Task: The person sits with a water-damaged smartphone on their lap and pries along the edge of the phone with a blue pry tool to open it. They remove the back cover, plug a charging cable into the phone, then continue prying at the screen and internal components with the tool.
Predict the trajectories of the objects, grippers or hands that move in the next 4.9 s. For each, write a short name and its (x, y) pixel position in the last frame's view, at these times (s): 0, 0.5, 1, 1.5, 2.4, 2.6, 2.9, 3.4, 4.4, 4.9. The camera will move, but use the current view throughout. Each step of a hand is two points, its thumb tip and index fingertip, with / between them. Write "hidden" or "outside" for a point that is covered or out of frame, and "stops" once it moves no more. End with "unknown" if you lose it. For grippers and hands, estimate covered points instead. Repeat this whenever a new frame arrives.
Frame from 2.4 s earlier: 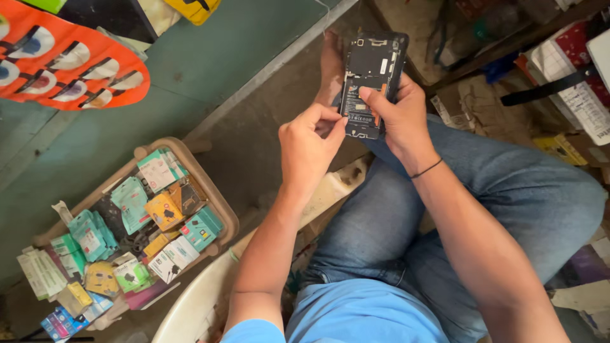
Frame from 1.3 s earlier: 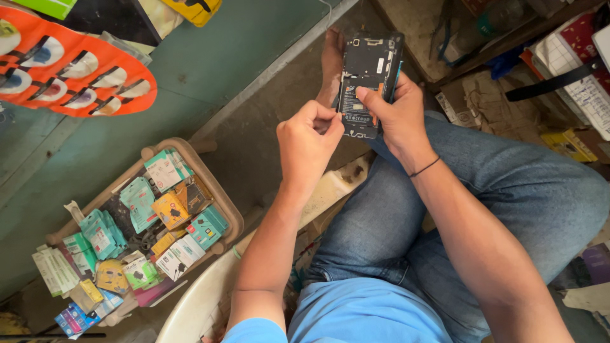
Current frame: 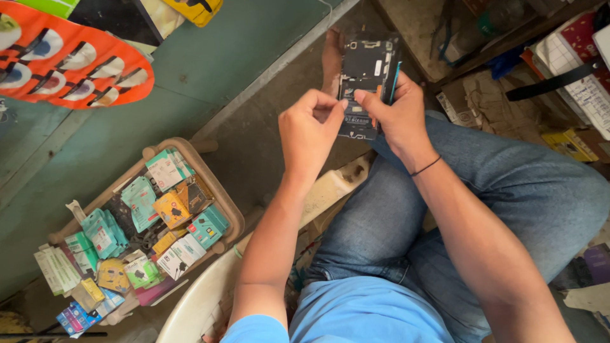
smartphone body with exposed battery: (365, 89) (361, 92) (363, 93) (355, 85) (335, 77) (337, 78) (336, 78) (347, 84) (335, 78) (333, 78)
blue screwdriver-style pry tool: (396, 81) (395, 77) (397, 76) (397, 77) (382, 103) (375, 106) (428, 73) (420, 73) (404, 103) (406, 104)
left hand: (344, 101)/(336, 106) (342, 78)/(334, 85) (343, 82)/(333, 83) (342, 83)/(330, 45) (297, 72)/(354, 60) (302, 73)/(358, 61) (306, 72)/(358, 61) (316, 77)/(367, 76) (303, 80)/(355, 65) (302, 79)/(353, 64)
right hand: (358, 94)/(365, 84) (357, 96)/(363, 84) (359, 98)/(364, 83) (359, 89)/(370, 78) (365, 116)/(406, 91) (359, 118)/(394, 92) (409, 79)/(459, 53) (395, 76)/(397, 76) (359, 120)/(377, 103) (372, 113)/(374, 110)

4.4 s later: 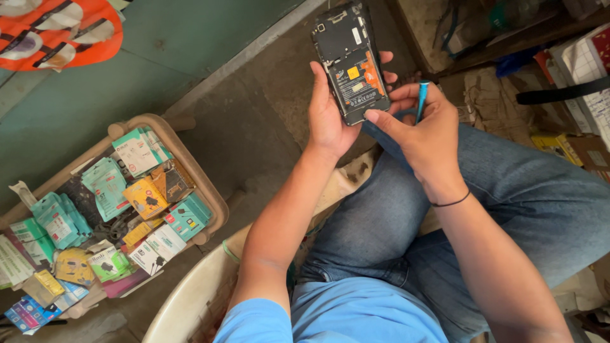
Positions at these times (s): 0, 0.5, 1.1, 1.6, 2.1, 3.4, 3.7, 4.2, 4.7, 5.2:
smartphone body with exposed battery: (351, 65) (351, 66) (416, 35) (432, 29) (429, 43) (386, 239) stops
blue screwdriver-style pry tool: (421, 100) (424, 101) (496, 90) (511, 91) (511, 96) (444, 161) (407, 55) (394, 48) (388, 45) (394, 35)
left hand: (309, 63)/(370, 51) (308, 62)/(368, 50) (314, 59)/(366, 49) (314, 60)/(366, 44) (314, 60)/(366, 45) (314, 58)/(372, 43) (313, 64)/(351, 46) (313, 66)/(350, 52) (310, 62)/(350, 49) (314, 64)/(351, 45)
right hand: (370, 114)/(390, 97) (385, 107)/(387, 104) (437, 83)/(459, 79) (452, 75)/(472, 78) (452, 88)/(468, 95) (413, 168)/(423, 154) (378, 63)/(385, 50) (371, 47)/(375, 41) (368, 41)/(371, 37) (377, 37)/(386, 34)

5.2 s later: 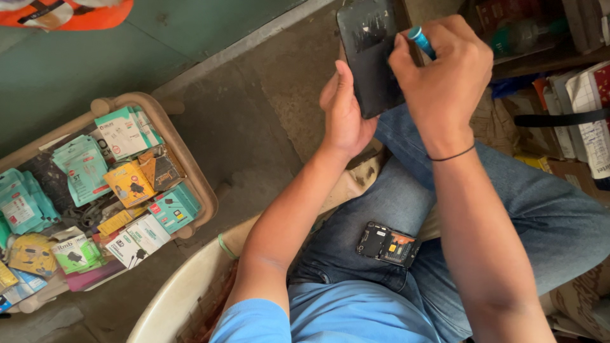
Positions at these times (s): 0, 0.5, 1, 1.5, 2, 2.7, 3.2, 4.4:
black phone back cover: (372, 58) (382, 59) (376, 58) (377, 59) (379, 59) (380, 59) (384, 59) (386, 61)
blue screwdriver-style pry tool: (423, 44) (417, 44) (449, 32) (437, 44) (443, 41) (436, 45) (431, 51) (453, 40)
left hand: (335, 62)/(373, 47) (351, 66)/(386, 51) (338, 61)/(384, 50) (341, 57)/(375, 39) (341, 64)/(383, 44) (344, 63)/(383, 44) (353, 62)/(393, 48) (351, 61)/(407, 60)

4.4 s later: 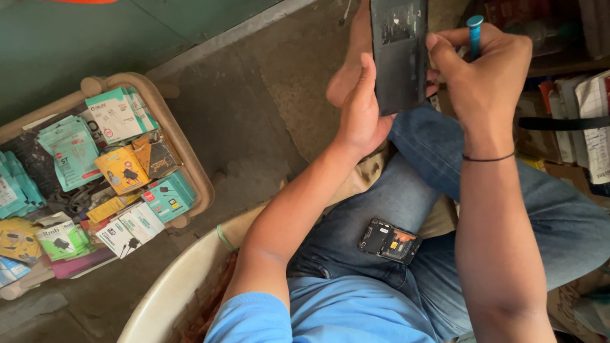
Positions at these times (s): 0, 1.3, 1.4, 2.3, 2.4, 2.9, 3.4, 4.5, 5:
blue screwdriver-style pry tool: (475, 36) (455, 49) (456, 49) (452, 51) (451, 51) (452, 45) (447, 45) stops
left hand: (364, 52)/(420, 55) (364, 56)/(406, 47) (365, 55)/(406, 47) (366, 57)/(406, 49) (366, 56)/(406, 48) (366, 55)/(405, 44) (365, 55)/(405, 43) (365, 55)/(405, 43) (367, 56)/(403, 37)
right hand: (433, 37)/(434, 42) (433, 47)/(437, 43) (433, 47)/(438, 44) (435, 50)/(441, 45) (436, 52)/(441, 45) (433, 46)/(440, 44) stops

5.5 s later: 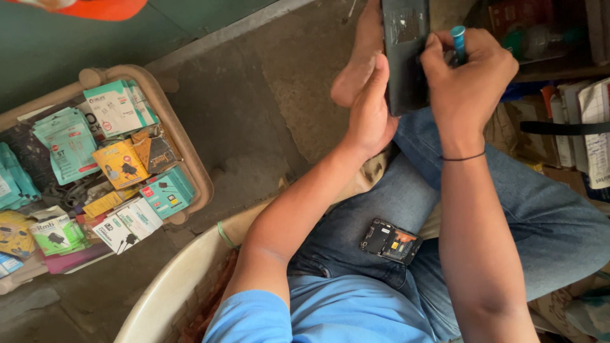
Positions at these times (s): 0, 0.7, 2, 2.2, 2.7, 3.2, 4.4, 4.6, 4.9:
smartphone body with exposed battery: (391, 241) (391, 241) (391, 241) (391, 241) (391, 241) (420, 227) (461, 46) (440, 50) (432, 53)
blue screwdriver-style pry tool: (459, 44) (454, 44) (482, 52) (514, 96) (411, 237) (461, 230) (488, 90) (470, 86) (461, 85)
left hand: (379, 50)/(416, 43) (406, 66)/(405, 28) (406, 68)/(406, 31) (405, 68)/(404, 31) (405, 69)/(409, 36) (399, 69)/(403, 34) (402, 71)/(402, 36) stops
right hand: (435, 44)/(438, 43) (431, 45)/(434, 48) (456, 47)/(453, 35) (471, 88)/(471, 88) (393, 256)/(403, 226) (437, 244)/(432, 234) (464, 82)/(475, 64) (456, 80)/(465, 67) (444, 76)/(453, 66)

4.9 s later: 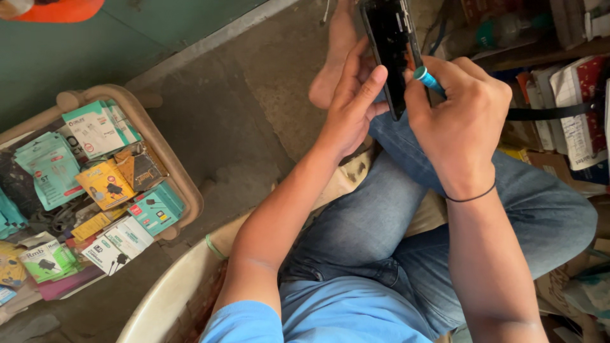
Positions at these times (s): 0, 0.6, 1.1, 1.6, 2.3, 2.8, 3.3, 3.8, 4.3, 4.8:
smartphone body with exposed battery: (396, 52) (376, 54) (376, 59) (371, 60) hidden hidden hidden (353, 83) (345, 86) (339, 83)
black phone back cover: (382, 59) (382, 54) (383, 55) (377, 57) (368, 70) (358, 75) (365, 73) hidden hidden hidden
blue screwdriver-style pry tool: (430, 81) (405, 95) (393, 116) (395, 119) (387, 125) (368, 132) (422, 107) (409, 129) (409, 123) (398, 108)
left hand: (378, 71)/(372, 33) (379, 72)/(372, 33) (385, 76)/(371, 36) (377, 72)/(365, 43) (342, 45)/(358, 35) (338, 48)/(348, 59) (345, 43)/(358, 34) (340, 56)/(344, 42) (337, 63)/(340, 49) (333, 59)/(335, 46)
right hand: (413, 73)/(421, 63) (397, 87)/(397, 67) (390, 111)/(394, 69) (395, 115)/(394, 69) (401, 118)/(391, 74) (386, 129)/(375, 84) (392, 95)/(388, 85) (373, 113)/(386, 102) (368, 97)/(380, 86) (358, 83)/(368, 70)

